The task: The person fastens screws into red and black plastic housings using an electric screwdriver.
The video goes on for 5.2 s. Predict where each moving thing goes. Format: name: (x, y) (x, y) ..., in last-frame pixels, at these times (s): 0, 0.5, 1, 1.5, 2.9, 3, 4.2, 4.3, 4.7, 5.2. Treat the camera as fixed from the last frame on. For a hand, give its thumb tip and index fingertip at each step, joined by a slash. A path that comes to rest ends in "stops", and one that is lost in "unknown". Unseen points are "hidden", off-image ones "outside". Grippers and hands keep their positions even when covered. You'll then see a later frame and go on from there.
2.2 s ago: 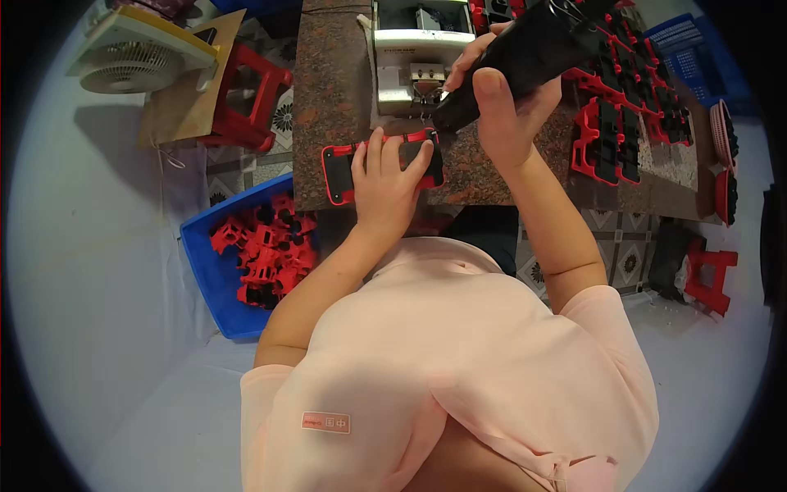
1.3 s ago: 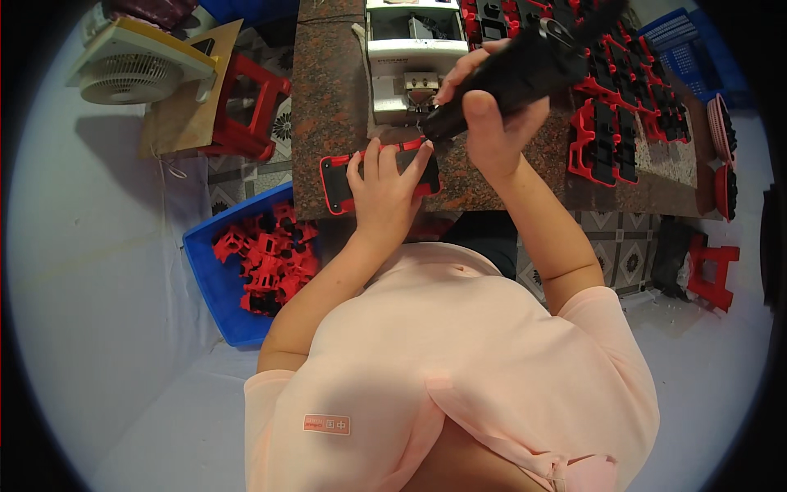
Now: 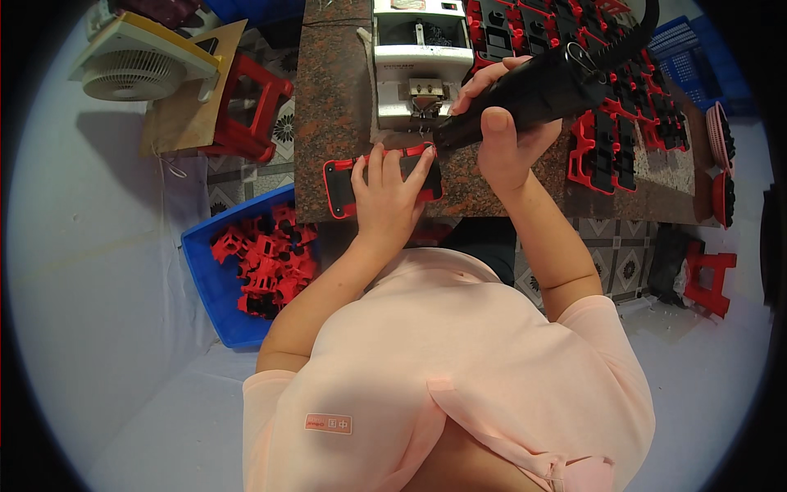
black electric screwdriver: (523, 96) (514, 91) (532, 96) (556, 24) (478, 56) (475, 51) (479, 78) (458, 76) (485, 53) (520, 84)
right hand: (484, 110)/(501, 57) (476, 100)/(495, 54) (508, 106)/(520, 51) (496, 20)/outside (424, 67)/(459, 29) (426, 53)/(460, 24) (404, 115)/(442, 54) (390, 116)/(424, 55) (448, 60)/(468, 24) (510, 89)/(495, 44)

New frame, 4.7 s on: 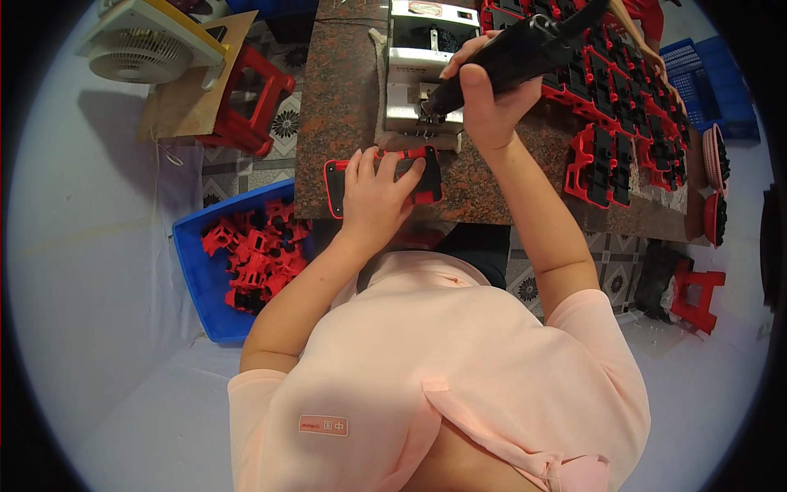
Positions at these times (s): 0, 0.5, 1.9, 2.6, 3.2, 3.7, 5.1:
black electric screwdriver: (500, 64) (534, 97) (506, 167) (563, 146) (694, 264) (555, 99) (490, 50)
red and black plastic housing: (590, 166) (590, 166) (590, 166) (590, 166) (610, 161) (455, 180) (419, 178)
left hand: (405, 197)/(422, 160) (401, 193)/(419, 155) (399, 191)/(418, 158) (235, 239)/(206, 219) (576, 190)/(596, 180) (373, 195)/(400, 185) (426, 190)/(450, 162)
right hand: (465, 67)/(486, 35) (526, 100)/(511, 56) (441, 211)/(471, 130) (537, 154)/(541, 106) (697, 271)/(707, 230) (521, 93)/(544, 63) (465, 34)/(485, 32)

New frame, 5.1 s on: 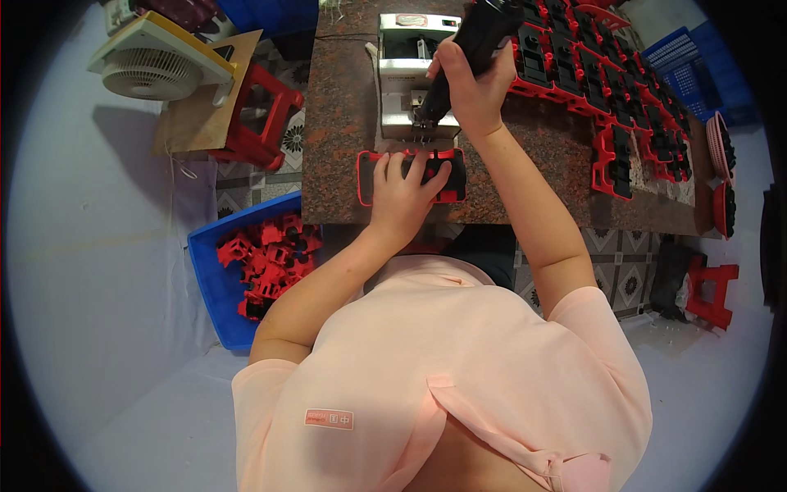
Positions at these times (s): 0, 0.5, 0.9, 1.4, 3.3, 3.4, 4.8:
black electric screwdriver: (467, 52) (470, 65) (444, 46) (486, 62) (497, 96) (495, 88) (493, 158)
red and black plastic housing: (411, 177) (408, 179) (399, 179) (397, 178) (392, 175) (390, 176) hidden
right hand: (441, 40)/(461, 36) (430, 63)/(458, 42) (425, 8)/(441, 11) (453, 59)/(472, 41) (460, 118)/(474, 69) (464, 108)/(473, 62) (467, 199)/(477, 113)

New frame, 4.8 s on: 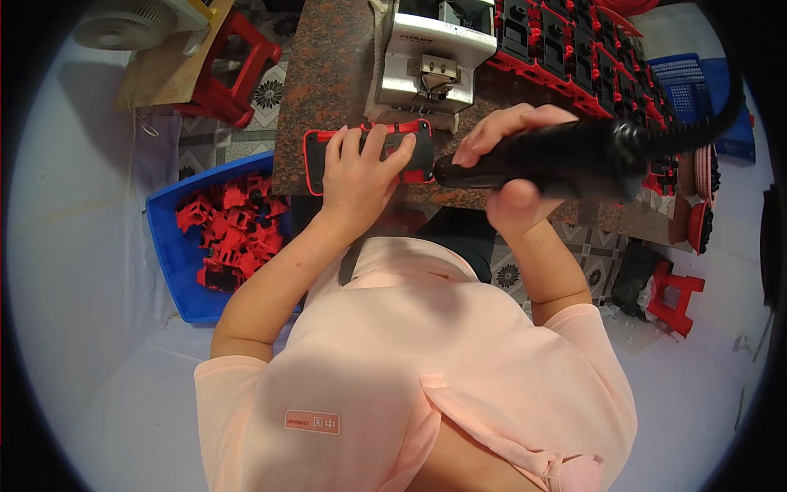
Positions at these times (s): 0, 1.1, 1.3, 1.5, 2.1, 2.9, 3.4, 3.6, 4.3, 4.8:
black electric screwdriver: (544, 160) (496, 30) (496, 34) (479, 55) (402, 67) (508, 40) (443, 98) (420, 127) (489, 88) (565, 136)
red and black plastic housing: hidden (405, 168) (407, 166) (406, 167) (393, 170) (408, 167) (403, 169) (401, 170) (356, 178) hidden
right hand: (510, 206)/(525, 100) outside outside (470, 41)/(452, 8) (316, 121)/(341, 47) (477, 24)/(502, 1) (416, 146)/(400, 39) (365, 206)/(372, 76) (504, 111)/(485, 25) (559, 122)/(556, 99)

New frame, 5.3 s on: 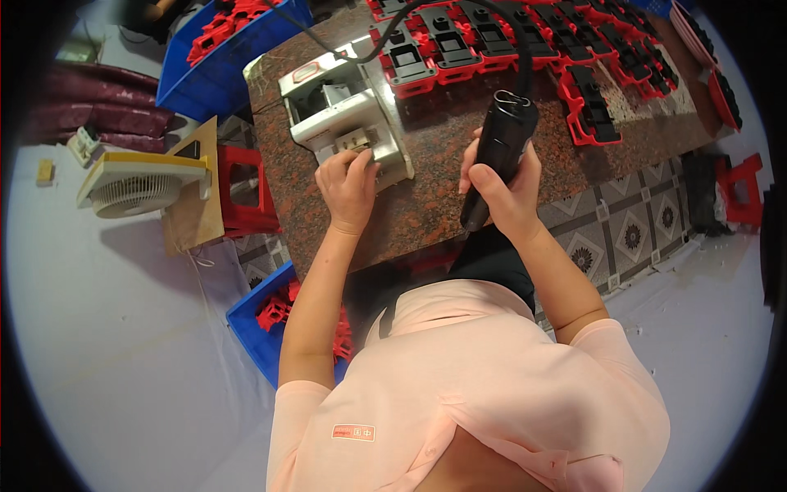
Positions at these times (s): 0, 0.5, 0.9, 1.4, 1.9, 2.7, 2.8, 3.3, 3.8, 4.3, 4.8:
black electric screwdriver: (499, 154) (515, 141) (648, 193) (638, 153) (372, 92) (333, 89) (339, 94) (340, 102) (338, 102) (306, 126) (285, 165)
red and black plastic housing: (588, 106) (588, 106) (582, 102) (480, 187) (376, 201) (392, 206) (391, 206) (398, 213) stops
left hand: (376, 164)/(370, 150) (368, 156)/(362, 143) (569, 153)/(581, 124) (451, 224)/(480, 203) (396, 226)/(392, 185) (413, 220)/(407, 184) (413, 220)/(407, 184) (417, 225)/(414, 190) (417, 227)/(416, 191) (413, 221)/(417, 193) (421, 205)/(415, 188)
right hand: (469, 164)/(479, 129) (486, 175)/(496, 136) (614, 210)/(629, 150) (618, 161)/(613, 102) (325, 115)/(344, 66) (298, 106)/(315, 76) (302, 109)/(320, 77) (311, 123)/(323, 82) (307, 121)/(319, 86) (279, 130)/(285, 96) (262, 215)/(264, 144)

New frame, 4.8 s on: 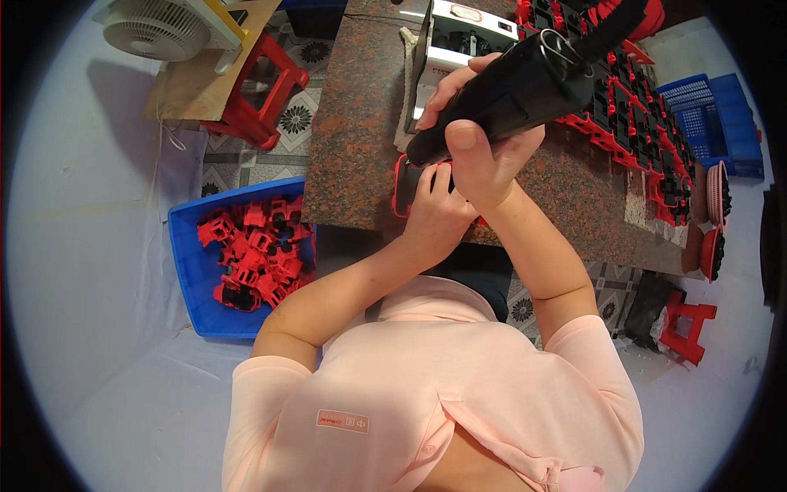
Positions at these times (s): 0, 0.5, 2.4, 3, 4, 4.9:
black electric screwdriver: (504, 98) (466, 103) (529, 101) (509, 54) (564, 114) (572, 104)
red and black plastic housing: (446, 192) (443, 193) (446, 190) (415, 188) (414, 186) (406, 187)
left hand: (480, 201)/(484, 183) (474, 200)/(484, 169) (465, 206)/(483, 177) (434, 209)/(457, 173) (430, 206)/(454, 170) (426, 206)/(445, 168)
right hand: (444, 123)/(468, 56) (412, 134)/(440, 69) (498, 119)/(494, 62) (485, 35)/(507, 30) (515, 119)/(535, 81) (561, 84)/(552, 58)

